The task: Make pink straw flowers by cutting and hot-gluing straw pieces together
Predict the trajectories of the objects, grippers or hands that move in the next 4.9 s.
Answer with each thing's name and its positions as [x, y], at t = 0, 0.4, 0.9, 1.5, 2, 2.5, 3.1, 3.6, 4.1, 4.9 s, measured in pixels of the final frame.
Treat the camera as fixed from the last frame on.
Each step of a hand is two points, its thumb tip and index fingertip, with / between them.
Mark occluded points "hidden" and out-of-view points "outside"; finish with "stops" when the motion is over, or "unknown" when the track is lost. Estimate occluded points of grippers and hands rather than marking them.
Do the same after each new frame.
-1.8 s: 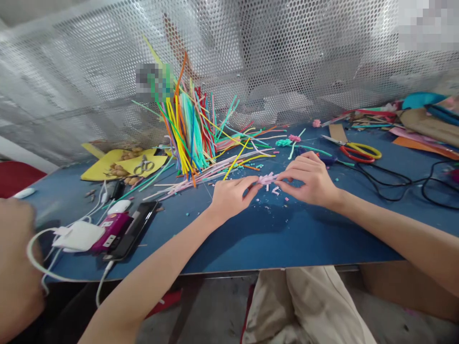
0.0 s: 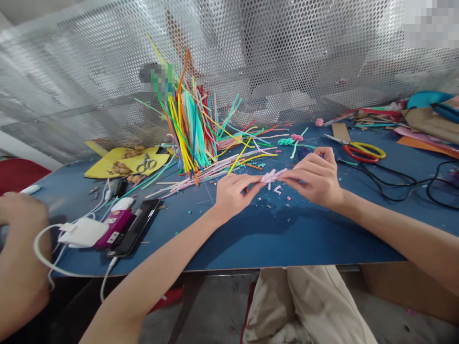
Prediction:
left hand: [265, 185]/[263, 180] [263, 186]/[265, 181] [262, 185]/[263, 180] [263, 185]/[263, 180] [263, 183]/[263, 179] [266, 185]/[265, 181] [263, 183]/[262, 181] [266, 189]/[264, 179] [263, 185]/[265, 176] [256, 180]/[261, 170]
right hand: [283, 179]/[283, 177] [286, 178]/[279, 172] [283, 182]/[279, 174] [282, 184]/[276, 172] [282, 180]/[279, 177] [283, 181]/[281, 179] [284, 179]/[284, 171] [283, 181]/[282, 180] [288, 175]/[285, 169] [350, 152]/[359, 149]

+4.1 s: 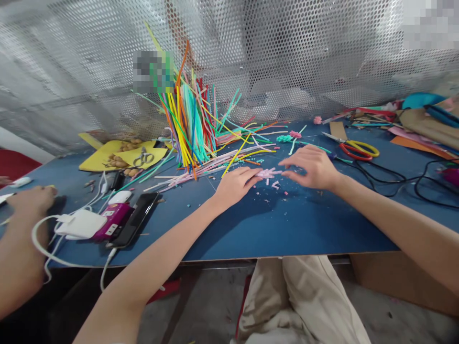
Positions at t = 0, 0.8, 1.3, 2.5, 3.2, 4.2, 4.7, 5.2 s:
pink pipe-cleaner flower sprig: [267, 174] [266, 170] [273, 188] [262, 182] [264, 185] [267, 182] [263, 170] [266, 172]
red and yellow handled scissors: [350, 147] [350, 146] hidden [293, 178] [293, 180] [304, 163] [351, 127] [348, 144]
left hand: [261, 179]/[263, 171] [255, 175]/[259, 165] [258, 187]/[265, 178] [252, 181]/[258, 174] [254, 183]/[260, 176] [254, 180]/[259, 174] [257, 173]/[258, 168] [259, 175]/[260, 170]
right hand: [286, 170]/[283, 165] [345, 150]/[354, 147] unknown

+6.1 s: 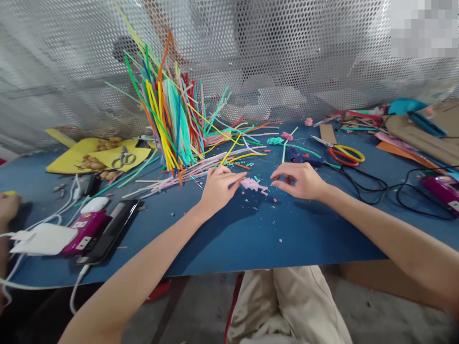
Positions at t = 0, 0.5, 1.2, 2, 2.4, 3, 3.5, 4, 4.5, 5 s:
pink pipe-cleaner flower sprig: [252, 185] [251, 188] [257, 181] [256, 183] [256, 182] [256, 182] [254, 185] [255, 185] [256, 184] [250, 173]
left hand: [243, 180]/[247, 175] [243, 182]/[246, 173] [252, 186]/[254, 176] [251, 187]/[251, 180] [250, 187]/[252, 179] [251, 187]/[252, 176] [255, 190]/[255, 181] [255, 190]/[256, 181] [249, 188]/[251, 180] [240, 179]/[242, 175]
right hand: [274, 185]/[273, 181] [267, 200]/[267, 191] [271, 185]/[267, 176] [270, 187]/[262, 179] [270, 187]/[262, 178] [269, 185]/[267, 183] [266, 188]/[263, 188] [266, 190]/[263, 189] [267, 186]/[264, 185] [264, 197]/[262, 195]

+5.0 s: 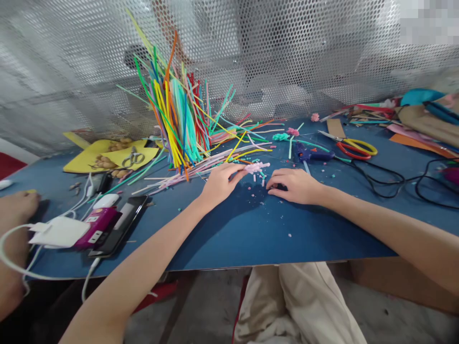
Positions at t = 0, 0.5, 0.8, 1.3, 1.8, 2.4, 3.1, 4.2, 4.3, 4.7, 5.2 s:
pink pipe-cleaner flower sprig: [256, 167] [259, 173] [260, 179] [261, 179] [261, 180] [261, 177] [263, 173] [261, 177] [260, 177] [256, 166] [257, 165]
left hand: [247, 173]/[247, 169] [248, 176]/[248, 177] [248, 176]/[250, 178] [252, 182]/[252, 177] [250, 182]/[253, 180] [248, 179]/[250, 177] [249, 177]/[248, 175] [251, 180]/[252, 177] [251, 180]/[252, 178] [246, 172]/[245, 171] [245, 172]/[246, 171]
right hand: [271, 191]/[269, 190] [273, 179]/[272, 173] [276, 176]/[274, 179] [275, 181]/[273, 182] [275, 182]/[270, 183] [275, 181]/[272, 181] [279, 174]/[276, 175] [276, 179]/[271, 179] [275, 178]/[271, 179] [274, 179]/[273, 181] [272, 186]/[274, 186]

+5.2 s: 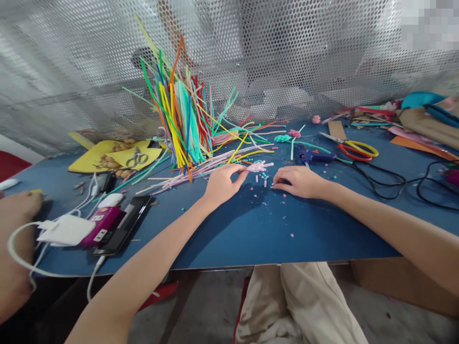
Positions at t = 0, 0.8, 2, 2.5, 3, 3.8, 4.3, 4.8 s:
pink pipe-cleaner flower sprig: [259, 166] [259, 168] [259, 178] [267, 198] [270, 191] [256, 176] [248, 172] [251, 190]
dark blue hot glue gun: [314, 157] [314, 157] [314, 157] [314, 157] [314, 157] [317, 148] [308, 146] [305, 164]
short pink pipe-cleaner piece: [273, 186] [274, 186] hidden [261, 182] [259, 179] hidden hidden [250, 174]
left hand: [247, 172]/[248, 172] [248, 173]/[248, 172] [244, 173]/[247, 173] [258, 188]/[258, 182] [257, 182]/[258, 179] [250, 173]/[248, 173] [243, 169]/[242, 169] [246, 177]/[244, 176]
right hand: [274, 187]/[276, 186] [277, 186]/[277, 188] [255, 177]/[253, 177] [263, 184]/[263, 184] [271, 176]/[270, 175] [317, 154]/[317, 146] [307, 155]/[299, 166] [304, 169]/[295, 185]

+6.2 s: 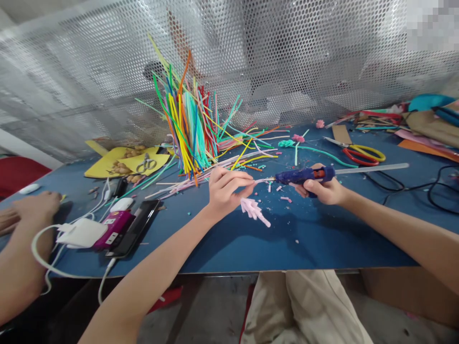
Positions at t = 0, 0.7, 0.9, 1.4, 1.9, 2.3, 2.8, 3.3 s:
pink pipe-cleaner flower sprig: [254, 210] [250, 206] [246, 206] [253, 204] [251, 207] [252, 206] [255, 201] [261, 218]
dark blue hot glue gun: [306, 176] [303, 176] [303, 167] [301, 186] [299, 196] [297, 198] [324, 164] [326, 160]
short pink pipe-cleaner piece: [260, 181] [258, 181] [255, 178] [257, 180] [258, 180] [258, 180] [258, 179] [269, 193]
left hand: [254, 183]/[251, 185] [255, 181]/[251, 183] [252, 178]/[247, 181] [257, 181]/[251, 184] [257, 181]/[250, 186] [256, 181]/[250, 185] [257, 181]/[253, 183] [262, 191]/[266, 191]
right hand: [303, 186]/[308, 197] [300, 187]/[306, 196] [299, 176]/[307, 179] [296, 190]/[298, 180] [297, 188]/[294, 186] [299, 187]/[294, 188] [309, 177]/[309, 170] [320, 162]/[330, 157]

